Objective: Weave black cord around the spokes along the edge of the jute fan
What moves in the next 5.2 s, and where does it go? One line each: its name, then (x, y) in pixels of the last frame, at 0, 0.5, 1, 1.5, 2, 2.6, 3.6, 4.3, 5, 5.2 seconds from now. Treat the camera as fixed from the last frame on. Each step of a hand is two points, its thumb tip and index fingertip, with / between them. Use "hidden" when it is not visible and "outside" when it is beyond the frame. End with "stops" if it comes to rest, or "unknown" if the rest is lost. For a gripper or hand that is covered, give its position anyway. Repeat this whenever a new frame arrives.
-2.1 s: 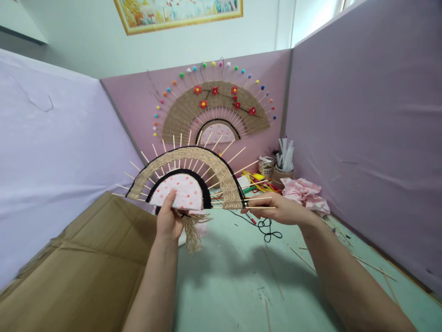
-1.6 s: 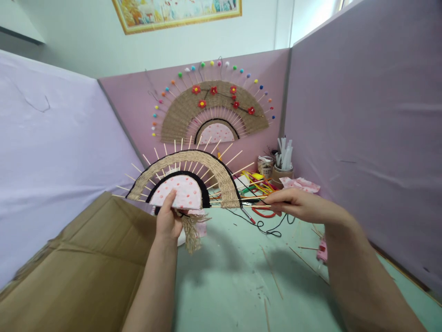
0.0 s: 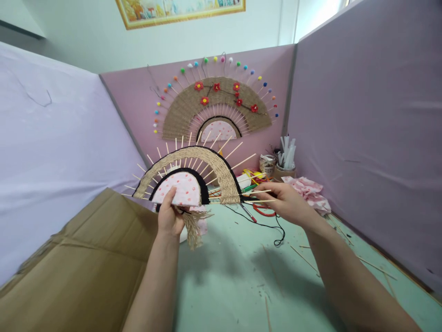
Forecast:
jute fan with bare wooden spokes and black trim: (186, 172) (186, 173) (193, 176) (194, 176) (195, 177) (193, 178) (206, 186) (205, 187) (204, 193) (203, 191)
black cord strand: (259, 196) (276, 195) (256, 198) (261, 187) (271, 185) (268, 191) (255, 199) (257, 201) (265, 203) (266, 204)
left hand: (176, 188)/(177, 185) (177, 188)/(176, 186) (184, 189)/(187, 185) (185, 190)/(187, 186) (185, 190)/(186, 187) (185, 192)/(186, 187) (191, 196)/(193, 190) (188, 197)/(189, 192) (186, 202)/(188, 197) (183, 202)/(187, 196)
right hand: (254, 193)/(251, 199) (274, 189)/(278, 196) (253, 193)/(255, 199) (259, 184)/(260, 189) (273, 179)/(276, 187) (267, 187)/(270, 192) (255, 197)/(255, 201) (258, 200)/(263, 206) (266, 198)/(271, 204) (267, 201)/(270, 205)

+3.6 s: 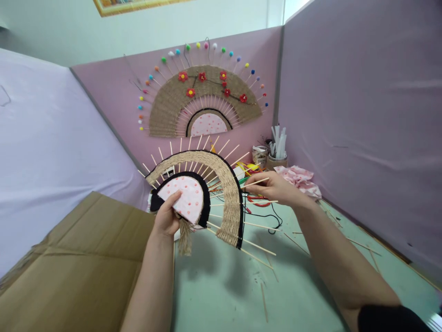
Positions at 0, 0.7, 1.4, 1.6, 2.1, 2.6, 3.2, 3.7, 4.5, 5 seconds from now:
jute fan with bare wooden spokes and black trim: (198, 182) (196, 184) (195, 189) (194, 188) (203, 193) (200, 193) (200, 195) (203, 199) (207, 197) (203, 202)
black cord strand: (246, 192) (248, 193) (256, 195) (257, 196) (246, 195) (250, 193) (258, 188) (251, 195) (245, 191) (251, 184)
left hand: (182, 193)/(184, 187) (179, 195)/(181, 190) (177, 200)/(180, 195) (175, 200)/(178, 194) (183, 202)/(186, 198) (182, 201)/(184, 199) (182, 205)/(184, 200) (182, 206)/(186, 202) (185, 193)/(185, 188) (181, 190)/(181, 190)
right hand: (246, 189)/(246, 194) (249, 193)/(254, 197) (257, 190)/(262, 195) (258, 192)/(261, 196) (244, 192)/(249, 195) (250, 185)/(259, 189) (256, 182)/(262, 186) (247, 189)/(253, 192) (241, 184)/(247, 187) (254, 181)/(255, 178)

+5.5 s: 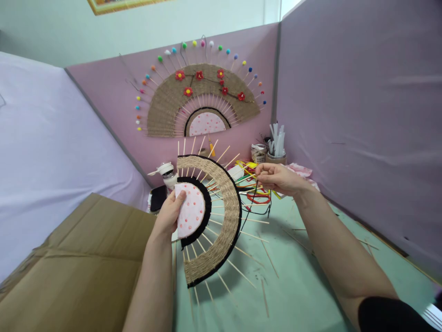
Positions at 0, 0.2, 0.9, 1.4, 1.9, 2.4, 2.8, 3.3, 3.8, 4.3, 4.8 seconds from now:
jute fan with bare wooden spokes and black trim: (208, 207) (214, 211) (214, 211) (213, 213) (216, 218) (218, 223) (217, 223) (218, 224) (221, 225) (228, 237) (237, 267)
left hand: (187, 191)/(187, 191) (193, 192)/(193, 192) (195, 193)/(195, 193) (195, 194)/(194, 194) (198, 196)/(197, 194) (201, 200)/(202, 195) (200, 200)/(201, 196) (202, 200)/(201, 198) (205, 202)/(205, 200) (213, 209)/(216, 203) (218, 232)/(221, 228)
right hand: (256, 177)/(258, 174) (252, 179)/(254, 175) (254, 177)/(254, 172) (260, 169)/(261, 166) (255, 171)/(257, 169) (247, 179)/(249, 174) (252, 175)/(254, 170) (258, 165)/(262, 162) (259, 166)/(262, 162) (249, 174)/(251, 169) (256, 170)/(258, 165)

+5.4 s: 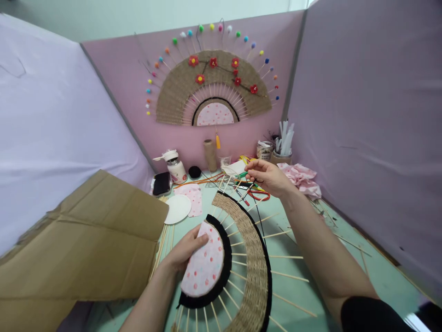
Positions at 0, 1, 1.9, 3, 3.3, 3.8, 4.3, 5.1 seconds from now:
jute fan with bare wooden spokes and black trim: (227, 267) (233, 273) (236, 274) (248, 286) (244, 281) (240, 277) (238, 273) (236, 271)
black cord strand: (249, 184) (245, 187) (242, 188) (241, 192) (244, 186) (240, 186) (231, 192) (230, 192)
left hand: (209, 236)/(213, 232) (212, 245)/(219, 236) (215, 244)/(223, 234) (229, 250)/(237, 245) (225, 246)/(233, 241) (220, 243)/(226, 238) (216, 241)/(224, 231) (216, 240)/(222, 233)
right hand: (248, 173)/(250, 168) (239, 173)/(243, 168) (237, 176)/(240, 175) (241, 184)/(243, 182) (244, 178)/(247, 176) (242, 180)/(244, 177) (234, 193)/(233, 189) (231, 193)/(230, 194)

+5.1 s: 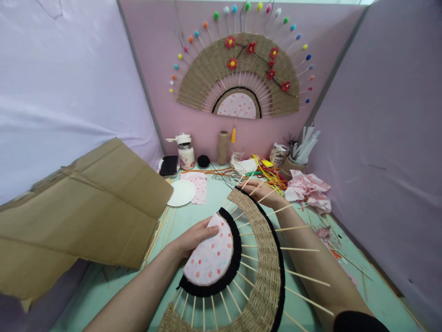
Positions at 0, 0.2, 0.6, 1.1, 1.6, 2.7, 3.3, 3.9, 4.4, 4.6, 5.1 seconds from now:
jute fan with bare wooden spokes and black trim: (235, 264) (236, 264) (236, 266) (234, 258) (233, 257) (231, 252) (232, 252) (229, 244) (229, 242) (228, 240) (227, 237)
black cord strand: (240, 186) (239, 186) (238, 185) (238, 183) (236, 182) (254, 181) (259, 173) (245, 184) (248, 181) (252, 179) (259, 171)
left hand: (220, 229)/(225, 224) (219, 230)/(225, 225) (220, 231)/(225, 226) (217, 224)/(220, 220) (218, 226)/(222, 219) (215, 222)/(217, 217) (215, 222)/(217, 217) (210, 215)/(211, 211) (209, 214)/(210, 209) (208, 213)/(209, 208) (208, 211)/(208, 207)
right hand: (242, 187)/(239, 188) (240, 185)/(241, 187) (237, 184)/(239, 186) (236, 185)/(237, 188) (239, 186)/(233, 183) (257, 180)/(257, 184) (264, 168)/(265, 175) (250, 186)/(246, 187) (253, 184)/(250, 185) (256, 180)/(254, 184) (264, 166)/(264, 174)

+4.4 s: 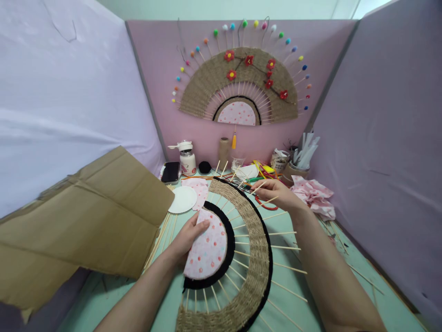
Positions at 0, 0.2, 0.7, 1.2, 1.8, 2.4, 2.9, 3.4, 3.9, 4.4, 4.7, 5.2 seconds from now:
jute fan with bare wooden spokes and black trim: (231, 251) (230, 249) (229, 246) (224, 236) (214, 249) stops
black cord strand: (249, 187) (253, 186) (260, 178) (244, 188) (232, 207) (234, 194) (234, 194) (234, 206) (233, 198) (237, 197) (252, 187) (287, 170)
black yarn ball: (204, 167) (204, 167) (204, 167) (204, 167) (204, 167) (204, 167) (208, 166) (225, 187) (224, 191) (222, 193) (218, 189) (207, 185)
left hand: (210, 222)/(211, 216) (209, 220)/(210, 216) (209, 218)/(209, 214) (203, 212)/(201, 208) (190, 223)/(189, 221) (201, 186)/(199, 179) (212, 170)/(211, 159) (233, 200)/(227, 169) (227, 202)/(225, 176) (221, 195)/(221, 180) (213, 184)/(221, 183) (202, 178)/(207, 177)
right hand: (254, 191)/(251, 191) (257, 187)/(256, 191) (265, 173)/(265, 181) (261, 172)/(247, 190) (231, 214)/(232, 220) (238, 216)/(238, 216) (238, 218)/(237, 213) (231, 195)/(238, 196) (234, 196)/(234, 194) (246, 190)/(245, 189) (264, 177)/(265, 176) (305, 163)/(308, 160)

